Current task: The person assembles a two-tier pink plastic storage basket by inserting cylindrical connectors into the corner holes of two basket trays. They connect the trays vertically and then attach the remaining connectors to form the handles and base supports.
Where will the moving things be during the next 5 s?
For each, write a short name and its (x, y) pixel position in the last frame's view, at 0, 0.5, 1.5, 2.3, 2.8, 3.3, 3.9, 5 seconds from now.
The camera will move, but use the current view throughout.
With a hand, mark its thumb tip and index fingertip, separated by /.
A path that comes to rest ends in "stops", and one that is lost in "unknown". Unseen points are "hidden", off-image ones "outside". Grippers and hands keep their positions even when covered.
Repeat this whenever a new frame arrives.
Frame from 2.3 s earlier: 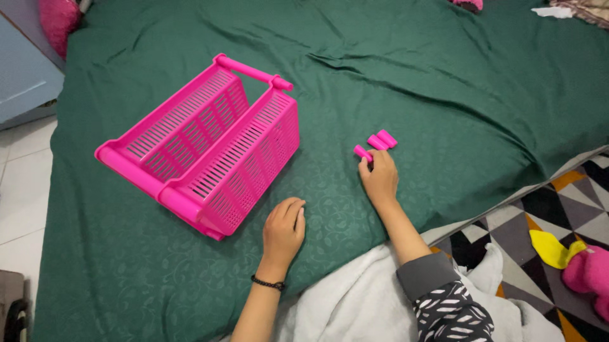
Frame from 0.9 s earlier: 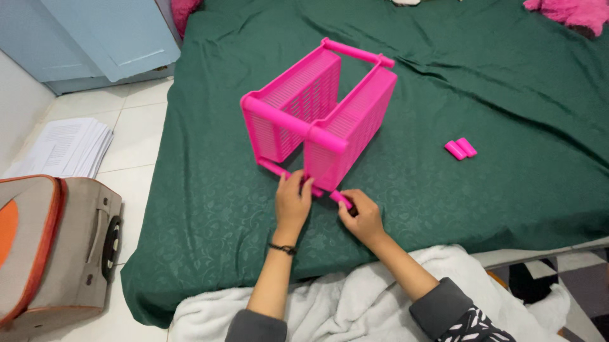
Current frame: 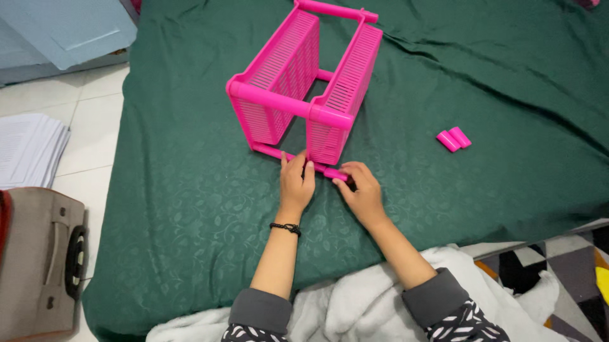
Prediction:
pink two-tier plastic basket rack: (304, 87) (304, 89) (305, 88) (297, 90) (274, 104) (279, 98) (279, 98) (308, 100)
short pink cylindrical connector: (336, 175) (329, 174) (325, 172) (324, 173) (273, 192) hidden hidden (352, 182)
left hand: (310, 163)/(310, 153) (307, 160)/(306, 151) (308, 159)/(306, 151) (303, 160)/(302, 152) (249, 174)/(245, 167) (294, 189)/(288, 171) (326, 127)/(293, 83) (293, 163)/(257, 149)
right hand: (336, 180)/(343, 172) (327, 182)/(334, 173) (324, 180)/(331, 171) (320, 179)/(333, 173) (328, 181)/(336, 179) (349, 165)/(349, 167) (349, 139)/(346, 136) (376, 101)/(376, 83)

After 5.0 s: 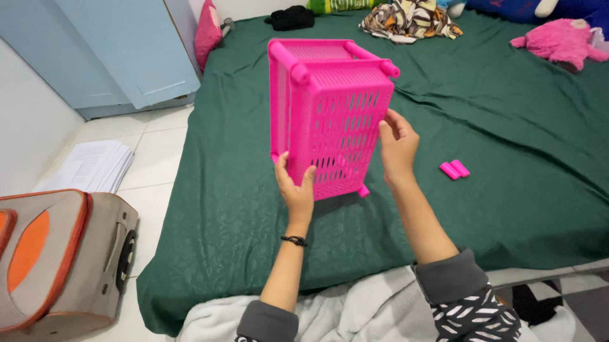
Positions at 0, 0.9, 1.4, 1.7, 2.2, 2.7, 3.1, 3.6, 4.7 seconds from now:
pink two-tier plastic basket rack: (329, 119) (318, 126) (315, 120) (315, 120) (315, 120) (315, 120) (315, 120) (318, 124) (291, 121)
short pink cylindrical connector: (450, 171) (450, 171) (450, 171) (457, 161) (446, 167) (420, 182) (389, 164) (353, 139) (336, 145)
left hand: (314, 167)/(286, 154) (321, 186)/(289, 175) (383, 207)/(380, 194) (386, 211)/(382, 198) (385, 211)/(382, 199) (369, 212)/(368, 203) (314, 202)/(312, 195) (291, 133)/(291, 121) (305, 154)/(304, 145)
right hand: (383, 122)/(383, 109) (381, 139)/(384, 126) (439, 169)/(445, 159) (442, 174)/(454, 161) (440, 176)/(447, 165) (417, 184)/(421, 176) (386, 167)/(389, 155) (356, 144)/(356, 133) (341, 147)/(338, 136)

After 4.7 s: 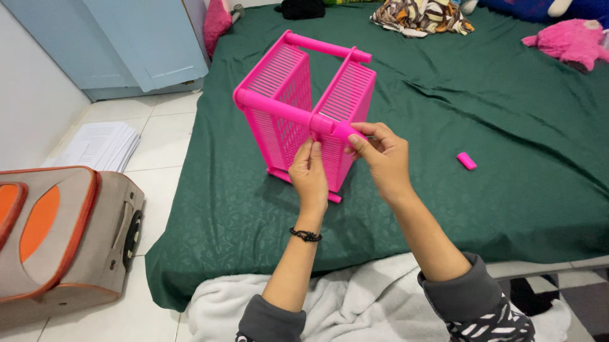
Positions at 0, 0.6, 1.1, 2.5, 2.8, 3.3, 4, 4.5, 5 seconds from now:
short pink cylindrical connector: (348, 133) (347, 133) (343, 135) (341, 107) (339, 102) stops
short pink cylindrical connector: (466, 161) (466, 161) (466, 161) (466, 161) (466, 161) (466, 161) (463, 162) (446, 163) (402, 140)
left hand: (317, 144)/(316, 135) (320, 147)/(318, 138) (322, 147)/(320, 137) (319, 144)/(316, 130) (328, 160)/(327, 143) (393, 171)/(395, 161) (389, 175)/(392, 170) (378, 179)/(382, 173) (329, 149)/(331, 139)
right hand: (352, 136)/(350, 126) (351, 134)/(349, 126) (349, 135)/(349, 130) (367, 127)/(366, 112) (402, 134)/(402, 126) (445, 161)/(446, 158) (459, 167)/(468, 157) (444, 164)/(451, 156) (400, 141)/(405, 131)

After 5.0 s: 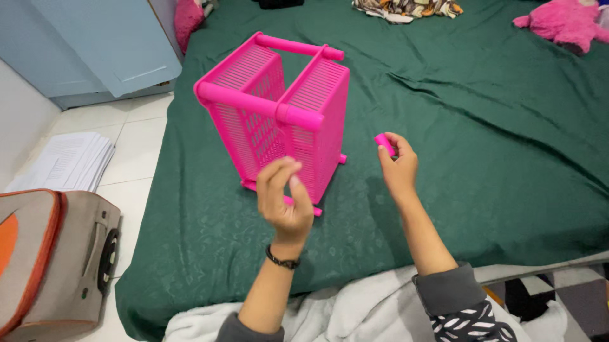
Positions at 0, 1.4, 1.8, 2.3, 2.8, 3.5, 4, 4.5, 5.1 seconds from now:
pink two-tier plastic basket rack: (278, 119) (227, 175) (280, 164) (296, 142) (299, 143) (289, 149) stops
short pink cylindrical connector: (342, 159) (326, 142) (361, 91) (359, 79) (362, 84) (353, 90) stops
short pink cylindrical connector: (302, 118) (248, 279) (283, 252) (321, 221) (316, 220) (306, 227) stops
short pink cylindrical connector: (384, 144) (324, 171) (382, 174) (376, 182) (371, 184) (360, 179) (330, 189) (317, 186) (310, 188)
left hand: (294, 174)/(296, 163) (227, 216)/(228, 201) (251, 205)/(257, 200) (300, 193)/(298, 187) (301, 200)/(297, 192) (288, 179)/(280, 161) (297, 183)/(287, 163) (297, 185)/(287, 166) unknown
right hand: (382, 146)/(387, 134) (318, 169)/(323, 155) (376, 170)/(381, 164) (369, 181)/(375, 173) (364, 182)/(368, 173) (354, 179)/(356, 164) (324, 192)/(327, 177) (317, 193)/(322, 170) (312, 195)/(317, 179)

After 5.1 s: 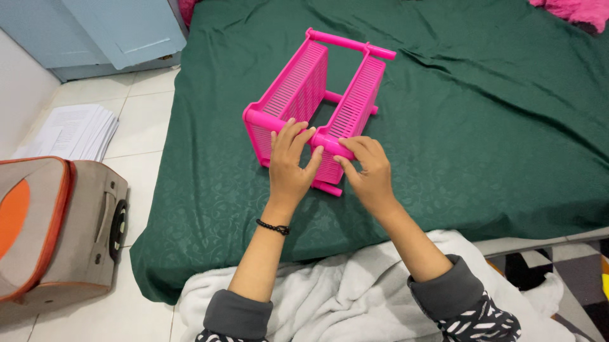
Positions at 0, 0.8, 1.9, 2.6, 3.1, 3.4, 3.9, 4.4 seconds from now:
pink two-tier plastic basket rack: (314, 110) (314, 111) (325, 147) (327, 111) (329, 117) (328, 120) (327, 125) (327, 125)
short pink cylindrical connector: (383, 53) (383, 53) hidden (405, 160) (397, 168) (393, 172) (388, 179) (388, 179)
short pink cylindrical connector: (330, 189) (330, 189) (273, 223) hidden hidden hidden hidden hidden
short pink cylindrical connector: (338, 148) (331, 147) (259, 184) (260, 183) (264, 189) (267, 192) (270, 198) (270, 198)
right hand: (337, 157)/(343, 141) (330, 158)/(334, 142) (393, 117)/(396, 118) (399, 130)/(401, 108) (387, 160)/(401, 140) (387, 162)/(400, 142) (419, 145)/(430, 124) (415, 132)/(429, 113)

